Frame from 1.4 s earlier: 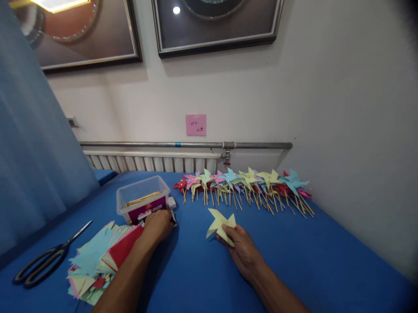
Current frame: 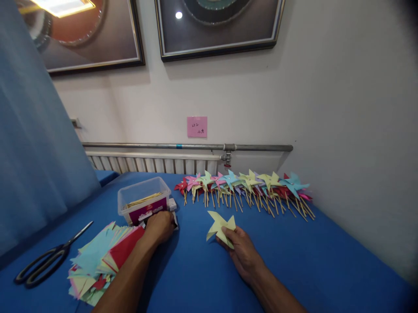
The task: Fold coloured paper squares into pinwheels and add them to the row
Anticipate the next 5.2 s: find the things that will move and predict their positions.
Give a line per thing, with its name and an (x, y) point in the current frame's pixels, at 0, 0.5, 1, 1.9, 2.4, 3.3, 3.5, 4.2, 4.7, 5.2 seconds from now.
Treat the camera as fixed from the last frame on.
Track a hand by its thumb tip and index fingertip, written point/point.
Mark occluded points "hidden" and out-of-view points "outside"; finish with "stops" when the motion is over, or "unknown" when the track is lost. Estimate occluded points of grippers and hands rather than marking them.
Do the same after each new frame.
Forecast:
left hand: (170, 224)/(171, 226) (170, 223)/(171, 226) (169, 223)/(170, 225) (169, 218)/(167, 222) (167, 215)/(167, 219) (196, 235)/(199, 240) (195, 233)/(197, 238) (210, 231)/(213, 232) (214, 231)/(216, 232) (214, 231)/(216, 232)

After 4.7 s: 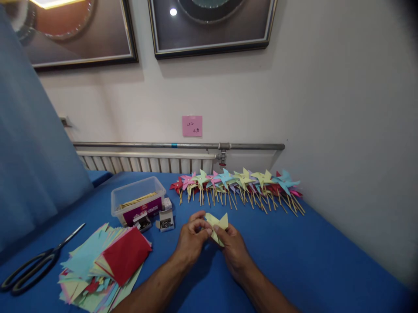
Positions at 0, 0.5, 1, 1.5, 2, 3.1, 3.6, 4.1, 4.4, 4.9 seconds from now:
right hand: (213, 223)/(212, 218) (214, 223)/(209, 219) (212, 225)/(208, 218) (213, 224)/(210, 220) (212, 225)/(208, 222) (209, 227)/(208, 227) stops

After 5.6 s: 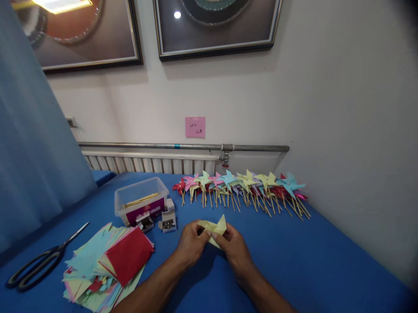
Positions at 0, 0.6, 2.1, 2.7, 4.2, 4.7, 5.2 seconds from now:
left hand: (213, 231)/(212, 232) (213, 231)/(210, 233) (214, 233)/(210, 235) (213, 233)/(208, 234) (169, 196)/(170, 198) (148, 203)/(145, 202) (146, 182)/(143, 186)

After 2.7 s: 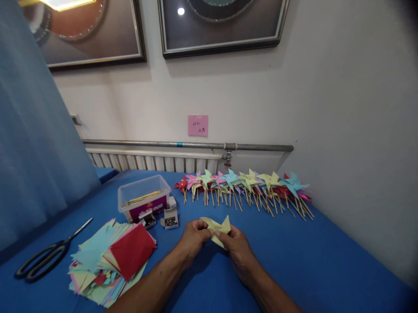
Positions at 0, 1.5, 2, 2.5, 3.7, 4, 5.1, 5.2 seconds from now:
left hand: (215, 231)/(210, 232) (172, 193)/(173, 196) (150, 200)/(148, 200) (149, 179)/(146, 184) (211, 233)/(211, 234) stops
right hand: (215, 229)/(212, 223) (218, 227)/(217, 222) (218, 228)/(216, 222) (218, 228)/(217, 223) stops

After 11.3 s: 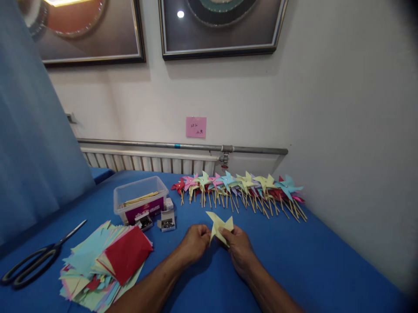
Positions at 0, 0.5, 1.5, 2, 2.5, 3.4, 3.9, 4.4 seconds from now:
pale yellow paper pinwheel: (220, 227) (220, 226) (221, 225) (228, 220) (229, 220) (204, 188) (191, 176) hidden
thin wooden stick: hidden hidden hidden (211, 233) (211, 233) (200, 208) (187, 190) hidden
left hand: (213, 235)/(209, 241) (211, 236)/(209, 240) (211, 233)/(210, 239) (205, 234)/(206, 237) (203, 237)/(206, 240) (197, 214)/(198, 217) (189, 192)/(189, 195) unknown
right hand: (218, 225)/(217, 225) (218, 224)/(217, 224) (220, 224)/(219, 222) (228, 219)/(231, 218) (229, 219)/(230, 216) (228, 216)/(229, 218) (225, 218)/(225, 219) (224, 218)/(224, 219)

